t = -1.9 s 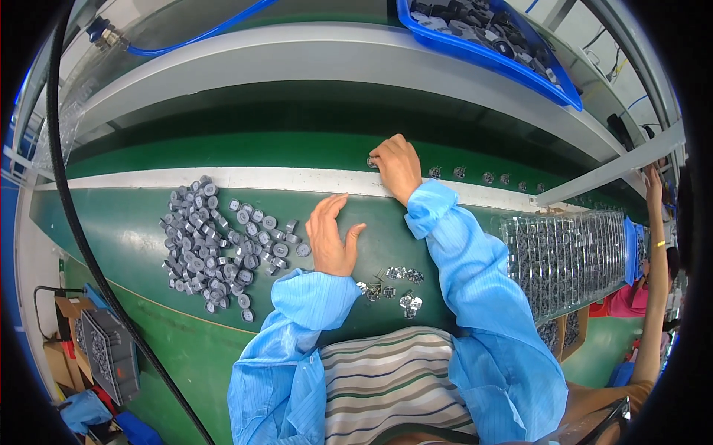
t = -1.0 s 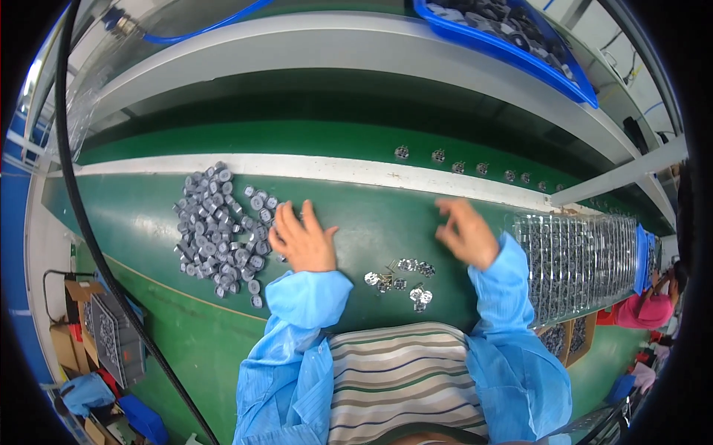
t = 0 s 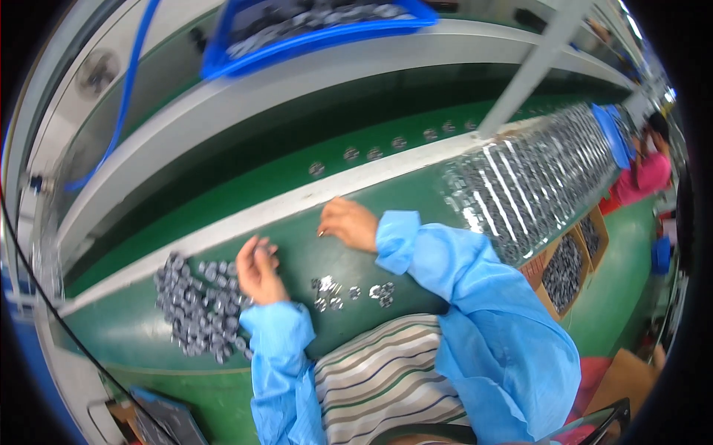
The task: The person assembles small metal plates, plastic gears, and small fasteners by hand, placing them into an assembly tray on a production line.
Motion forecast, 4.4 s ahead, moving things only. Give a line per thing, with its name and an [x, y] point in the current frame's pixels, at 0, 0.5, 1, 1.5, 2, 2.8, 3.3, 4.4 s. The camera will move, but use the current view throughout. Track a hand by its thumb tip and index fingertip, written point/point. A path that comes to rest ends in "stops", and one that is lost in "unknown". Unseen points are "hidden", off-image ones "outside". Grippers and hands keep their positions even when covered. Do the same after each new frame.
gray plastic cap: hidden [309, 240] [293, 246] [309, 245] [305, 248] hidden hidden hidden
pronged metal plate: [322, 233] [321, 220] [308, 231] [306, 241] [304, 247] hidden hidden hidden
left hand: [261, 250]/[256, 236] [314, 245]/[305, 229] [294, 243]/[293, 239] [312, 252]/[292, 232] [309, 251]/[289, 235] [307, 249]/[286, 234] [315, 240]/[297, 227] outside
right hand: [327, 234]/[323, 234] [328, 219]/[325, 216] [316, 228]/[312, 225] [307, 235]/[306, 230] [304, 242]/[301, 233] [362, 153]/[360, 133] [405, 136]/[410, 111] [448, 346]/[445, 333]

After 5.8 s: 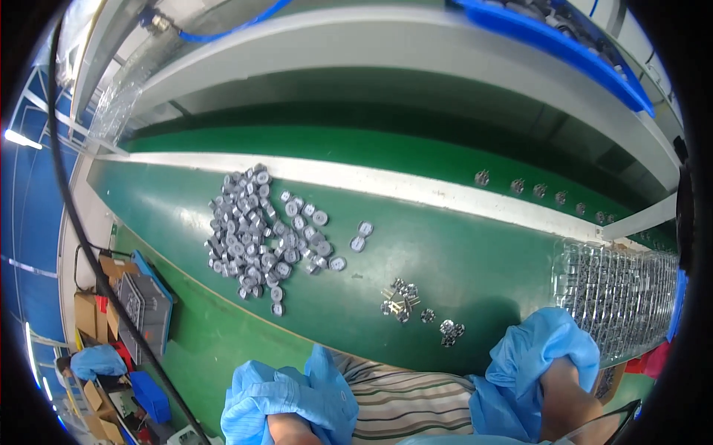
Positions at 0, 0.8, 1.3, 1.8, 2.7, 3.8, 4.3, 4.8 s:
left hand: outside outside outside outside outside [283, 399]/[298, 392] outside [371, 368]/[393, 355]

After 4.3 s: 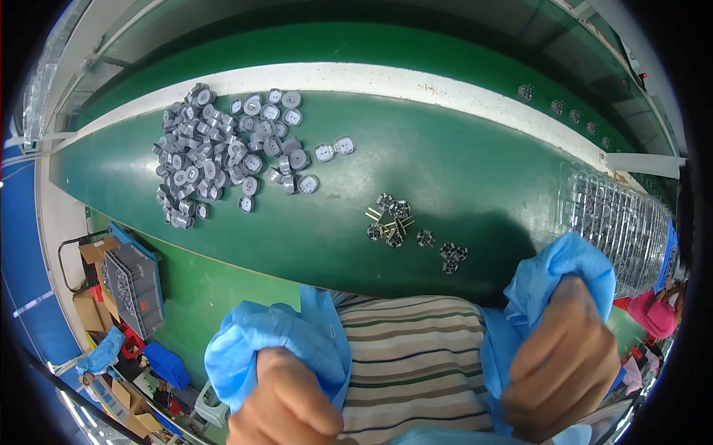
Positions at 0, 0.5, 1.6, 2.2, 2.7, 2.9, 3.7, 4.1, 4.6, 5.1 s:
gray plastic cap: [344, 146] [344, 146] [374, 128] [373, 135] [365, 134] [362, 132] [439, 48] [463, 45] stops
pronged metal plate: hidden hidden [367, 135] [375, 125] [353, 126] [350, 124] [437, 47] [462, 43] stops
gray plastic cap: [324, 152] [324, 152] hidden hidden hidden hidden [350, 133] [352, 132] stops
pronged metal plate: hidden hidden hidden hidden hidden hidden hidden [360, 161] [349, 134] [352, 133]
left hand: outside [374, 356]/[403, 337] [377, 141]/[380, 120] [378, 153]/[375, 129] [380, 152]/[375, 129] [379, 152]/[374, 127] [361, 145]/[355, 119] [364, 144]/[354, 120] [371, 151]/[364, 124] [355, 135]/[338, 100]
right hand: [548, 424]/[532, 422] [463, 273]/[451, 220] [406, 155]/[404, 146] [397, 132]/[399, 129] [391, 132]/[395, 123] [387, 136]/[389, 121] [444, 69]/[448, 51] [386, 164]/[387, 157] [377, 134]/[378, 126] [377, 140]/[374, 122]

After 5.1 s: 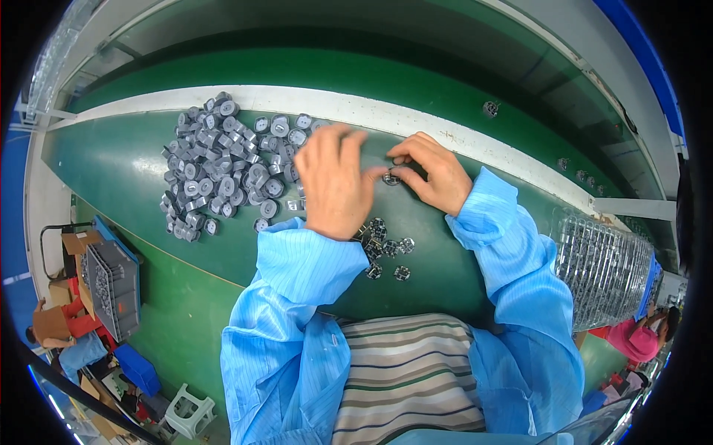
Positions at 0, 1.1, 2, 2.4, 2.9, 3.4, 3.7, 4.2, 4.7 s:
gray plastic cap: [391, 178] [473, 109] stops
pronged metal plate: [391, 177] [473, 108] stops
gray plastic cap: hidden [379, 161] [393, 172] [384, 164] [392, 172] [393, 175] [395, 176] [393, 177] [404, 179]
pronged metal plate: hidden [380, 224] [408, 174] [422, 166] [422, 164] [423, 163] [398, 174] [394, 176] [404, 178]
left hand: [376, 172]/[367, 137] [378, 171]/[380, 149] [388, 186]/[385, 162] [383, 175]/[383, 159] [388, 186]/[389, 158] [387, 185]/[386, 162] [391, 189]/[386, 164] [390, 190]/[386, 165] [380, 192]/[382, 169]
right hand: [396, 179]/[396, 162] [393, 228]/[390, 218] [410, 173]/[413, 164] [416, 175]/[415, 159] [392, 175]/[394, 162] [418, 162]/[420, 152] [404, 170]/[410, 164] [403, 174]/[406, 166] [408, 183]/[406, 163]

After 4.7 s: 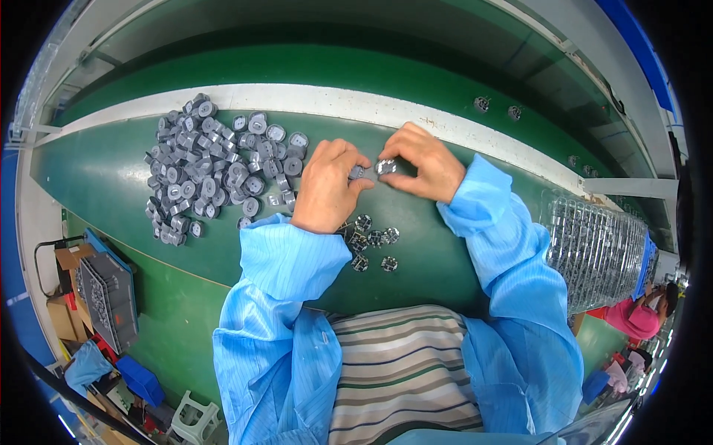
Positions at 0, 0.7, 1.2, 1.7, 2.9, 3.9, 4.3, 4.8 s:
gray plastic cap: [385, 168] [507, 124] stops
pronged metal plate: [385, 167] [507, 123] stops
gray plastic cap: [359, 172] [354, 165] [361, 170] [363, 166] [462, 103] stops
pronged metal plate: hidden [353, 225] [363, 169] [364, 164] [462, 102] stops
gray plastic cap: hidden hidden hidden hidden [347, 164] [383, 178] [384, 176] [434, 101]
pronged metal plate: hidden hidden hidden hidden [373, 211] [386, 177] [384, 175] [434, 100]
left hand: [365, 184]/[365, 160] [358, 174]/[362, 143] [368, 180]/[366, 138] [353, 166]/[334, 127] [348, 154]/[348, 134] [382, 176]/[373, 154] [368, 167]/[359, 141] [346, 158]/[349, 134]
right hand: [392, 173]/[389, 153] [368, 221]/[367, 213] [372, 167]/[379, 160] [376, 171]/[377, 154] [381, 189]/[381, 187] [385, 158]/[391, 154] [383, 164]/[387, 152] [424, 106]/[426, 91]

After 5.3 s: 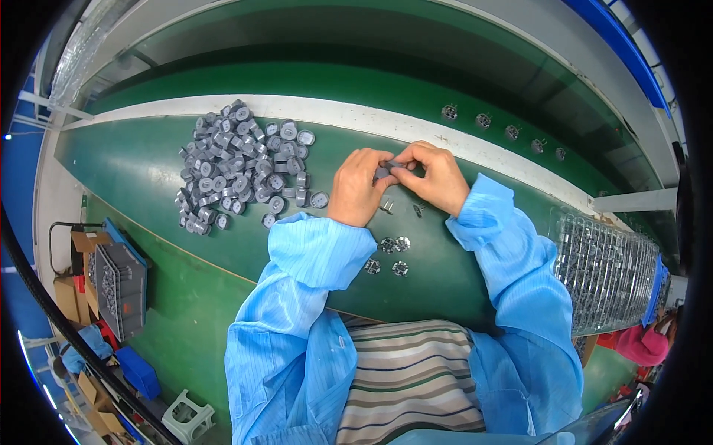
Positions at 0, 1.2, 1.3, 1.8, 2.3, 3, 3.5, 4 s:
gray plastic cap: [387, 169] [394, 174] [394, 174] [393, 178] [394, 183] [451, 114] stops
pronged metal plate: [418, 210] [420, 186] [420, 182] [394, 177] [394, 182] [451, 113] stops
gray plastic cap: [320, 200] [320, 200] [320, 200] [320, 200] [342, 187] [373, 169] [374, 169] [375, 174]
pronged metal plate: [387, 207] [387, 207] [387, 207] [387, 207] [387, 207] [387, 207] [396, 196] [377, 172]
left hand: [389, 180]/[389, 159] [393, 189]/[396, 159] [394, 190]/[394, 161] [396, 193]/[389, 170] [382, 189]/[376, 156] [380, 181]/[374, 157] [376, 180]/[370, 158] [381, 186]/[376, 166]
right hand: [394, 175]/[402, 165] [421, 190]/[418, 175] [422, 185]/[422, 172] [400, 176]/[406, 173] [398, 183]/[402, 165] [421, 159]/[428, 143] [403, 194]/[405, 188] [385, 170]/[389, 164]

